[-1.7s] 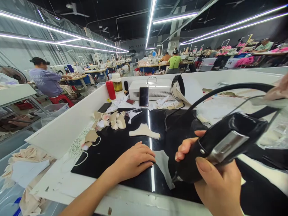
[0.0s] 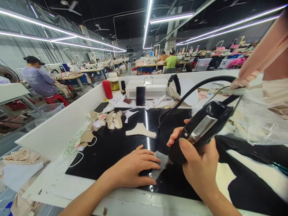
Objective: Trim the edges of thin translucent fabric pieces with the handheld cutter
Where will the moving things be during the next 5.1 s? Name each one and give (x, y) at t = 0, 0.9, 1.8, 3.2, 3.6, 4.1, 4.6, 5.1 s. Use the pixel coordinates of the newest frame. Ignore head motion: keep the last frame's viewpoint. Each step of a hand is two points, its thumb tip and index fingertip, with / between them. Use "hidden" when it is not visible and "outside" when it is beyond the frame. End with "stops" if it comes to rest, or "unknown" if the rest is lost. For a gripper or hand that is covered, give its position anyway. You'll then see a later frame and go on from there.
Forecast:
black handheld electric cutter: (200, 131) (195, 140) (227, 133) (226, 136) (223, 136) (230, 135) (231, 135) (233, 123)
left hand: (157, 189)/(163, 172) (159, 188)/(163, 174) (160, 189)/(162, 172) (160, 187)/(166, 169) (160, 186)/(167, 169) (160, 186)/(166, 169) (151, 160)/(155, 152) (148, 158)/(150, 159)
right hand: (177, 136)/(185, 129) (173, 147)/(178, 134) (194, 137)/(200, 126) (195, 138)/(199, 134) (194, 139)/(199, 131) (200, 138)/(205, 135) (196, 136)/(202, 133) (208, 132)/(220, 117)

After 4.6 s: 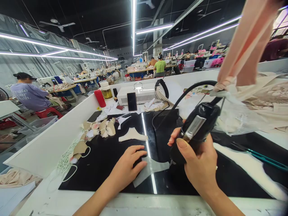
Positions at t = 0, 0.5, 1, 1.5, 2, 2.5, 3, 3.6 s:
black handheld electric cutter: (195, 132) (198, 122) (193, 128) (187, 130) (186, 125) (188, 116) stops
translucent fabric piece: (149, 168) (148, 167) (149, 167) (148, 167) (148, 167) (147, 163) (133, 137) (134, 134)
left hand: (145, 164)/(148, 155) (143, 162)/(144, 163) (142, 161)/(145, 155) (143, 162)/(146, 155) (142, 162)/(144, 162) (142, 158)/(143, 159) (133, 140)/(132, 134) (133, 132)/(133, 127)
right hand: (175, 136)/(182, 133) (184, 131)/(195, 117) (170, 135)/(181, 129) (168, 135)/(179, 132) (167, 133)/(177, 124) (164, 152)/(160, 147) (141, 139)/(140, 143) (138, 134)/(139, 136)

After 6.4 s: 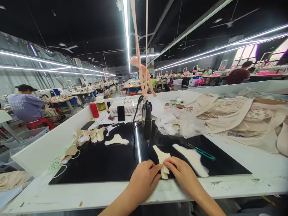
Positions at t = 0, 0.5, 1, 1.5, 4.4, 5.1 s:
translucent fabric piece: (162, 159) (162, 159) (164, 160) (168, 137) (126, 170) (128, 170)
left hand: (158, 175)/(163, 166) (160, 176)/(164, 172) (160, 181)/(164, 176) (161, 181)/(163, 178) (127, 162)/(124, 167) (126, 155)/(127, 166)
right hand: (165, 161)/(165, 169) (166, 160)/(168, 169) (168, 154)/(170, 163) (170, 123)/(172, 127) unknown

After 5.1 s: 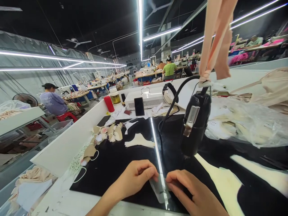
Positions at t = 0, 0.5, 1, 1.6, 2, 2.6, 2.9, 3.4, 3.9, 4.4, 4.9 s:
translucent fabric piece: (160, 188) (163, 180) (160, 177) stops
left hand: (157, 168)/(158, 181) (157, 181)/(159, 184) (151, 179)/(155, 177) stops
right hand: (171, 182)/(167, 187) (177, 183)/(173, 186) (262, 178)/(257, 170) (261, 169)/(255, 174) (263, 166)/(259, 175) (262, 171)/(259, 174) (255, 167)/(251, 169) (260, 168)/(250, 166) (259, 164)/(258, 175) (265, 168)/(255, 172) (260, 167)/(256, 173)

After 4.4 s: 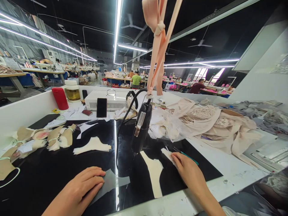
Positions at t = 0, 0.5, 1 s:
translucent fabric piece: (169, 155) (169, 155) (184, 164)
right hand: (174, 155)/(170, 159) (172, 155)/(171, 159) (184, 154)/(183, 155)

